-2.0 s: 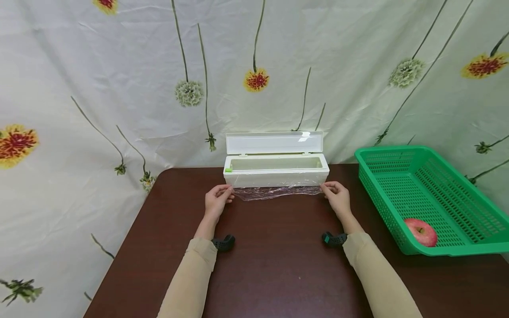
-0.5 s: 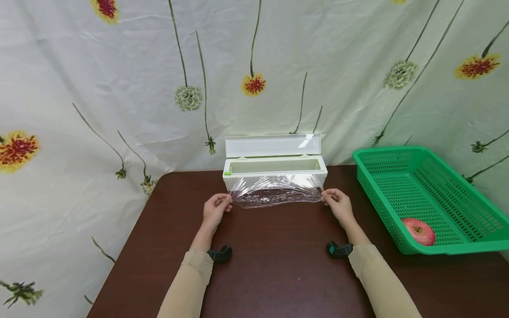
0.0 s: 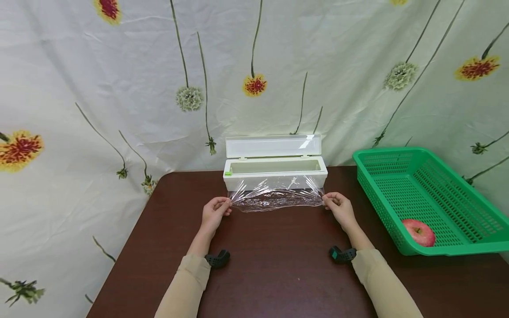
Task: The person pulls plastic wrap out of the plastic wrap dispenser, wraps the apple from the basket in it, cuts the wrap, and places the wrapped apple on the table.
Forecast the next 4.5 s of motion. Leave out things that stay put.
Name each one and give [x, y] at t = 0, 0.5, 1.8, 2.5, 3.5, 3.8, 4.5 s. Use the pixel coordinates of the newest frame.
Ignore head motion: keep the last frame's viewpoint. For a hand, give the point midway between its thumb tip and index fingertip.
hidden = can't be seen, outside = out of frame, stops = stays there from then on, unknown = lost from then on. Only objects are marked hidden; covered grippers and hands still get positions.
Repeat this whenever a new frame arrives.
clear plastic wrap sheet: [276, 193] [276, 193] [276, 197] [277, 199] [277, 202] stops
left hand: [220, 200] [220, 202] [219, 209] [218, 213] [217, 219] [217, 221] [217, 225]
right hand: [314, 197] [313, 200] [315, 207] [317, 211] [318, 217] [319, 219] [320, 224]

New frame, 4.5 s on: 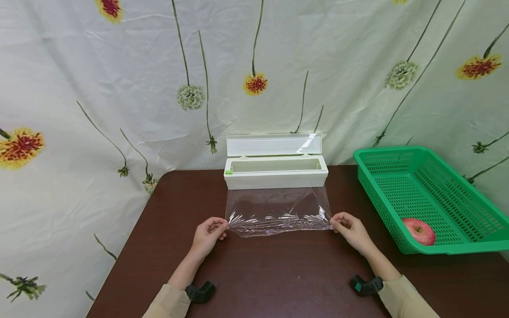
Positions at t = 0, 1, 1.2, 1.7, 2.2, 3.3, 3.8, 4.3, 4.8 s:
clear plastic wrap sheet: [278, 204] [277, 206] [278, 207] [278, 209] [279, 211] [279, 214] [279, 216] stops
left hand: [217, 223] [217, 227] [217, 229] [216, 232] [216, 235] [215, 242] [214, 246] [214, 251] [214, 251]
right hand: [321, 222] [322, 227] [323, 228] [324, 230] [325, 234] [326, 242] [328, 246] stops

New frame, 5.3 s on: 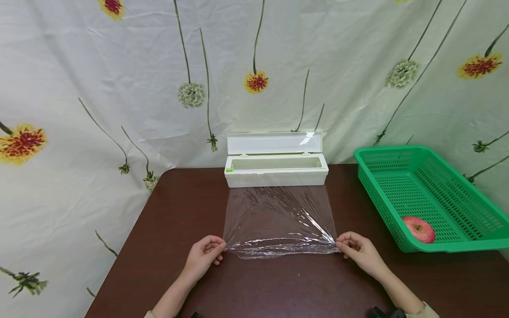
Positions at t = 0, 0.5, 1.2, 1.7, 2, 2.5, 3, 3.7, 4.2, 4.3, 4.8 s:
right hand: [327, 243] [324, 239] [324, 234] [326, 234] [327, 233] [332, 225] [347, 212] [392, 194] [411, 191] [414, 190] [408, 198]

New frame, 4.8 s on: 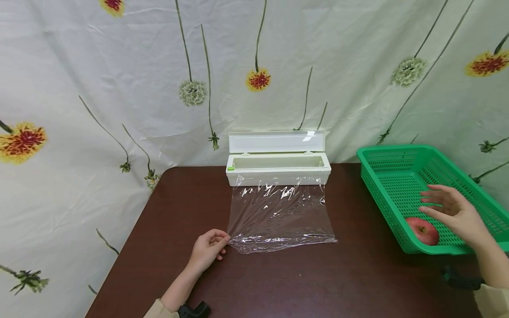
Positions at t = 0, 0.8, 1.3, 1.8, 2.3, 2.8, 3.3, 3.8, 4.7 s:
red apple: [422, 232] [422, 232] [422, 232] [423, 232] [423, 232] [424, 231] [423, 220] [423, 209] [401, 199]
right hand: [412, 198] [404, 211] [402, 219] [402, 224] [402, 225] [402, 222] [407, 210] [410, 199] [391, 186]

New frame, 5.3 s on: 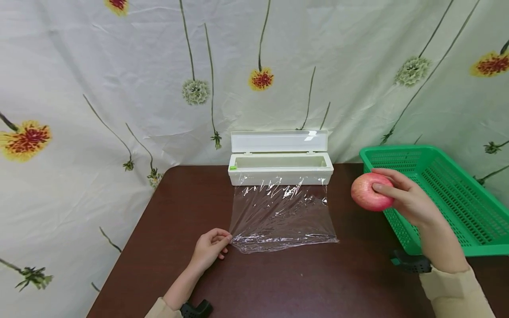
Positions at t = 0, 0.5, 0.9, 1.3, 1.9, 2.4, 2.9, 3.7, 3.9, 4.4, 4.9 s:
red apple: [373, 192] [341, 191] [318, 196] [306, 201] [294, 208] [290, 212] [286, 215] stops
right hand: [364, 178] [329, 179] [306, 184] [293, 189] [282, 197] [277, 201] [274, 204] stops

